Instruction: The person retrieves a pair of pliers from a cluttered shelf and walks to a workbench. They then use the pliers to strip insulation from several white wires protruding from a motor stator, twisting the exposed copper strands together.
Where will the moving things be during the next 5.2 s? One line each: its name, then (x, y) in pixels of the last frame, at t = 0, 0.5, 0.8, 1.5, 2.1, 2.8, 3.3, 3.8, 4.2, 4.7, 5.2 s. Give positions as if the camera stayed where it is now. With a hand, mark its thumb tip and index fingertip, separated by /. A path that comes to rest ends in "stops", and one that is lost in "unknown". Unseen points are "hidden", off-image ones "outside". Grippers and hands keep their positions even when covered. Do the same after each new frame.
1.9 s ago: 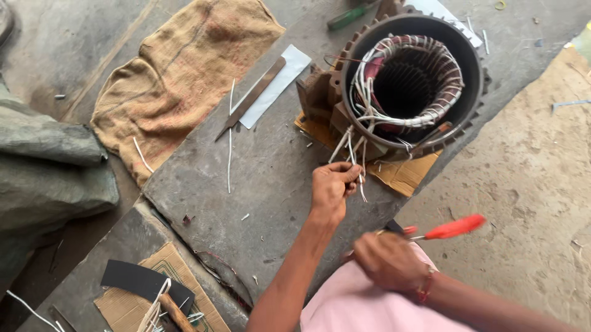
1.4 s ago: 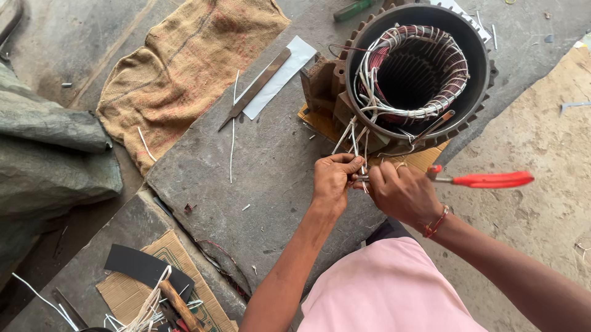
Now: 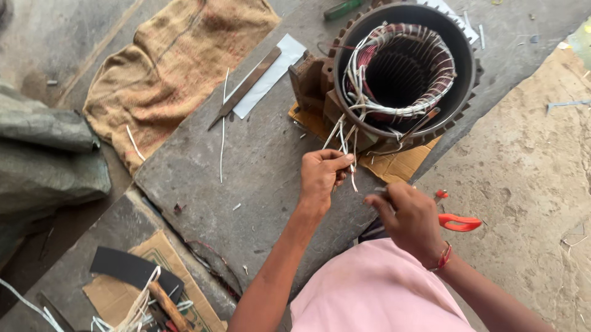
red-handled scissors: (428, 210) (406, 211) (401, 208) (397, 212) (391, 213) (392, 224) (383, 231) (415, 196) (397, 183) (416, 187) (418, 181)
bunch of white stator lead wires: (345, 148) (345, 147) (345, 146) (348, 148) (349, 148) (354, 154) (353, 157) (355, 154) stops
left hand: (352, 155)/(351, 161) (352, 158)/(349, 165) (353, 160)/(350, 167) (354, 168)/(351, 174) (355, 169)/(357, 164) (367, 176)/(361, 176) (358, 180)/(349, 180) (363, 175)/(356, 176) (362, 174)/(358, 176) (361, 173)/(359, 177) (362, 169)/(359, 171)
right hand: (367, 199)/(391, 205) (352, 187)/(359, 190) (354, 185)/(361, 191) (353, 189)/(361, 194) (372, 186)/(370, 189) (384, 191)/(383, 195) (369, 198)/(372, 204) (395, 185)/(395, 181) (392, 184)/(380, 170) (374, 189)/(374, 177) (357, 198)/(362, 176)

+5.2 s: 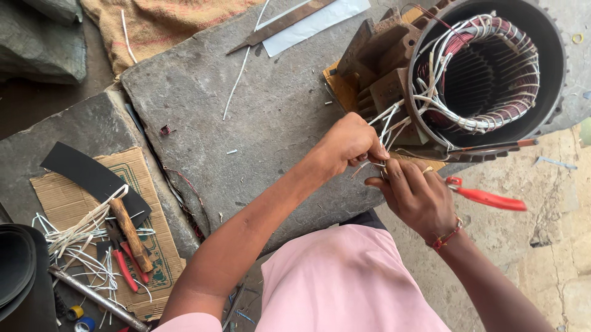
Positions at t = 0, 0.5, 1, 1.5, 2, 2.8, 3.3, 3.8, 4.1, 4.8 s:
red-handled scissors: (445, 184) (456, 198) (459, 181) (471, 193) (461, 183) (464, 187) (435, 221) (456, 176) (448, 212) (455, 190)
right hand: (372, 179)/(388, 159) (376, 199)/(385, 194) (376, 178)/(390, 163) (383, 193)/(401, 179) (378, 177)/(390, 168) (379, 181)/(393, 165) (372, 225)/(373, 212) (369, 178)/(388, 164) (372, 210)/(389, 206) (379, 186)/(392, 180)

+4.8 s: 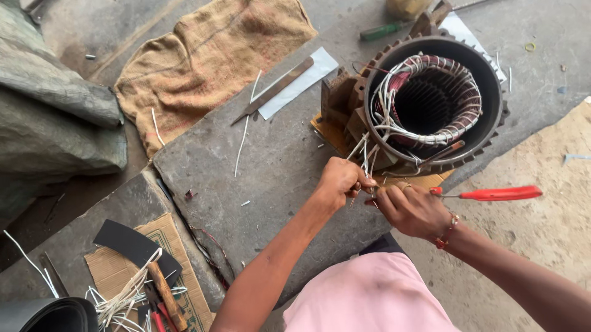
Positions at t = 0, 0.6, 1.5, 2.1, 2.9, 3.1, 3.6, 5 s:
red-handled scissors: (447, 195) (429, 222) (432, 233) (428, 221) (436, 241) (434, 257) (430, 223) (468, 224)
bunch of white stator lead wires: (366, 159) (364, 166) (362, 167) (363, 165) (365, 174) (363, 174) (364, 169) (372, 169)
left hand: (370, 179)/(367, 178) (368, 181)/(365, 183) (365, 182)/(363, 184) (369, 182)/(367, 185) (374, 188)/(372, 191) stops
right hand: (376, 205)/(387, 197) (370, 214)/(384, 196) (364, 225)/(387, 224) (362, 203)/(383, 210) (368, 238)/(386, 244) (372, 246)/(393, 248) (367, 207)/(387, 213) (377, 229)/(407, 222)

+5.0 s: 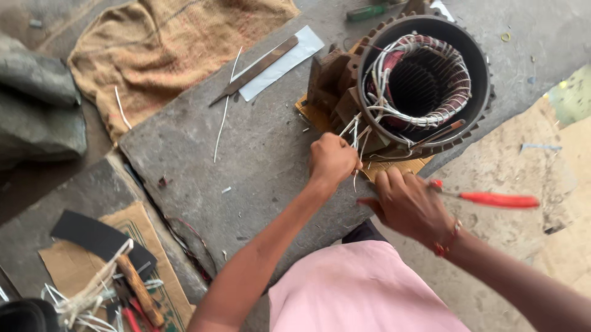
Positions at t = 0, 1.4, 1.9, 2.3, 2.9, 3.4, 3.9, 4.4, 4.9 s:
red-handled scissors: (449, 192) (446, 177) (455, 201) (446, 219) (428, 242) (411, 229) (397, 258) (409, 236) (411, 254)
bunch of white stator lead wires: (356, 140) (366, 135) (368, 140) (365, 150) (368, 151) (364, 157) (358, 161) (357, 164) (356, 178)
left hand: (355, 158)/(353, 161) (360, 146)/(351, 143) (367, 157)/(371, 166) (358, 160)/(362, 166) (366, 166)/(366, 168) (373, 174)/(371, 172) (366, 174)/(366, 175) (364, 184)/(361, 178) (364, 196)/(362, 196)
right hand: (361, 201)/(390, 193) (359, 195)/(381, 177) (378, 190)/(394, 189) (360, 221)/(384, 216) (368, 234)/(377, 232) (362, 193)/(381, 201) (352, 226)/(368, 241) (360, 195)/(375, 210) (361, 225)/(378, 237)

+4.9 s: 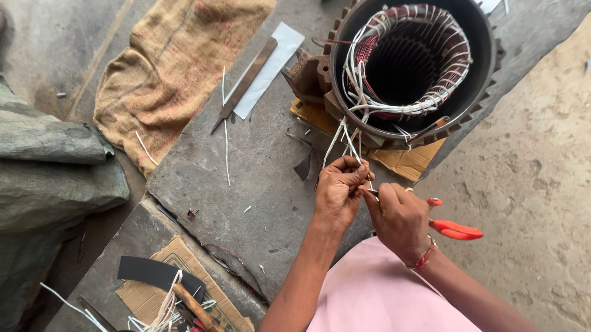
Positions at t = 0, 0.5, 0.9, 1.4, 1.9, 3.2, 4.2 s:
red-handled scissors: (423, 215) (452, 196) (457, 188) (445, 181) (444, 238) (441, 219) (467, 252)
bunch of white stator lead wires: (349, 148) (356, 151) (359, 148) (356, 149) (354, 152) (355, 185) (362, 163)
left hand: (363, 163)/(362, 164) (376, 170)/(372, 171) (373, 165)/(370, 167) (372, 166)/(368, 168) (368, 170)/(365, 171) (383, 238)/(379, 230) (361, 203)/(364, 204)
right hand: (363, 196)/(383, 204) (377, 210)/(408, 196) (377, 202)/(401, 201) (371, 203)/(398, 190) (378, 247)/(401, 250) (393, 221)/(413, 226) (416, 232)/(441, 244)

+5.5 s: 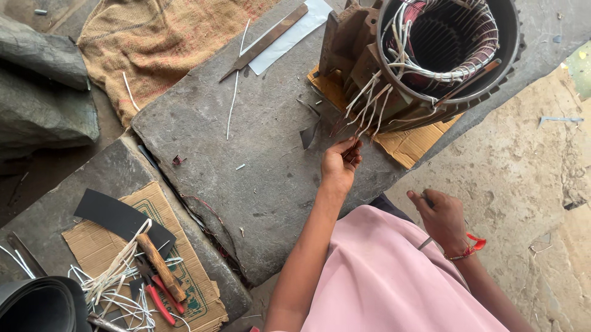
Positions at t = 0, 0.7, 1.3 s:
red-handled scissors: (448, 227) (431, 220) (424, 228)
left hand: (350, 139)/(353, 138) (357, 144)/(360, 145) (358, 149)/(362, 149)
right hand: (409, 195)/(430, 210) (402, 196)/(415, 206) (397, 200)/(408, 211)

